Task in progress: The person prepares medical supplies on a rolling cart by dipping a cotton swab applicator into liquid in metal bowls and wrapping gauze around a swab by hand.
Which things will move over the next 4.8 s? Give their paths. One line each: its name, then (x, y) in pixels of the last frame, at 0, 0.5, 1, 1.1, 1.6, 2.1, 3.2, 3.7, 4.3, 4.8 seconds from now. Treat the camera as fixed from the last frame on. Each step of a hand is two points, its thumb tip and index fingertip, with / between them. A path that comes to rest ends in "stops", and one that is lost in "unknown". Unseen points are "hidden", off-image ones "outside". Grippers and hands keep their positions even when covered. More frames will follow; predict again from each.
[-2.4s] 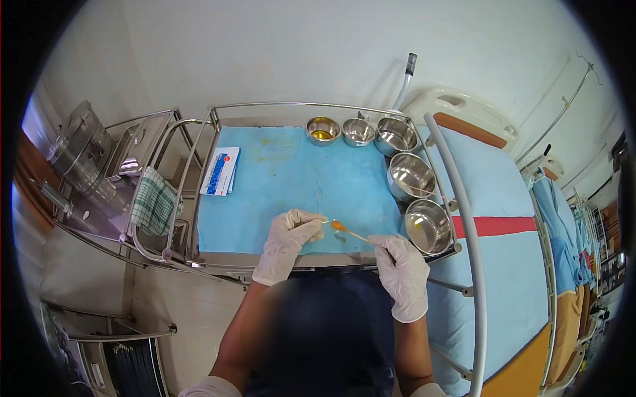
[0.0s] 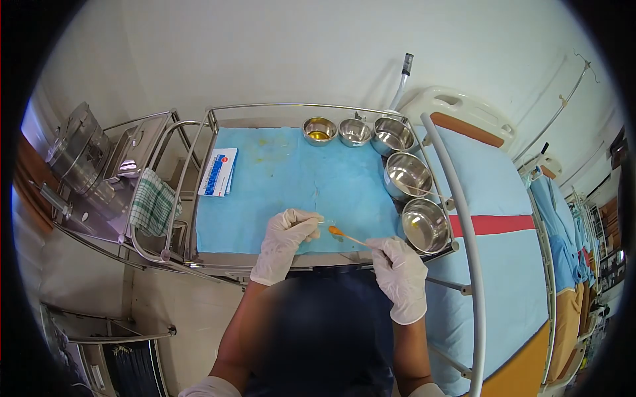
orange-stained cotton swab: (352, 238) (345, 234) (367, 229) (396, 223) (426, 238) stops
small clear glass piece: (327, 223) (326, 223) (327, 223) (326, 221) (320, 209) hidden hidden (340, 289) (287, 243) (284, 228)
left hand: (316, 221)/(319, 220) (316, 219)/(319, 219) (315, 220)/(318, 219) (314, 219)/(318, 218) (309, 209)/(308, 209) (322, 238)/(329, 236) (347, 288)/(347, 244) (343, 304)/(354, 272) (290, 257)/(290, 234) (285, 239)/(284, 217)
right hand: (381, 251)/(375, 243) (374, 247)/(369, 237) (394, 248)/(387, 236) (417, 246)/(411, 232) (440, 250)/(439, 234) (354, 273)/(353, 260) (369, 271)/(368, 277) (363, 289)/(366, 294) (443, 197)/(441, 189) (439, 199)/(436, 197)

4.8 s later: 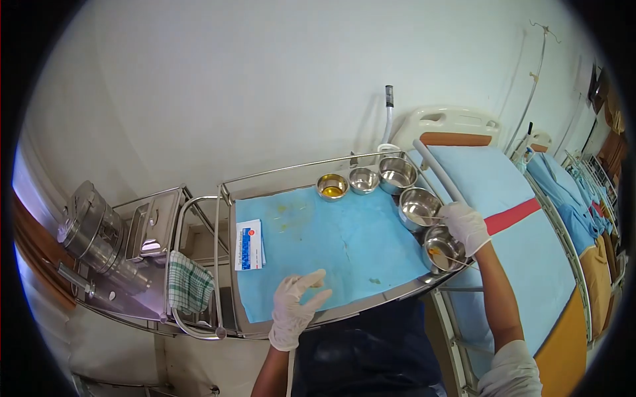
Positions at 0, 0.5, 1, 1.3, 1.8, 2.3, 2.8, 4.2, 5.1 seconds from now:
white cotton swab: (428, 217) (380, 173) (377, 177) (379, 181) (358, 280) (353, 277) (351, 277) (350, 275) (352, 282)
right hand: (449, 220)/(446, 219) (400, 171)/(399, 169) (390, 174)/(392, 174) (399, 183)/(396, 181) (390, 275)/(380, 272) (385, 274)/(374, 270) stops

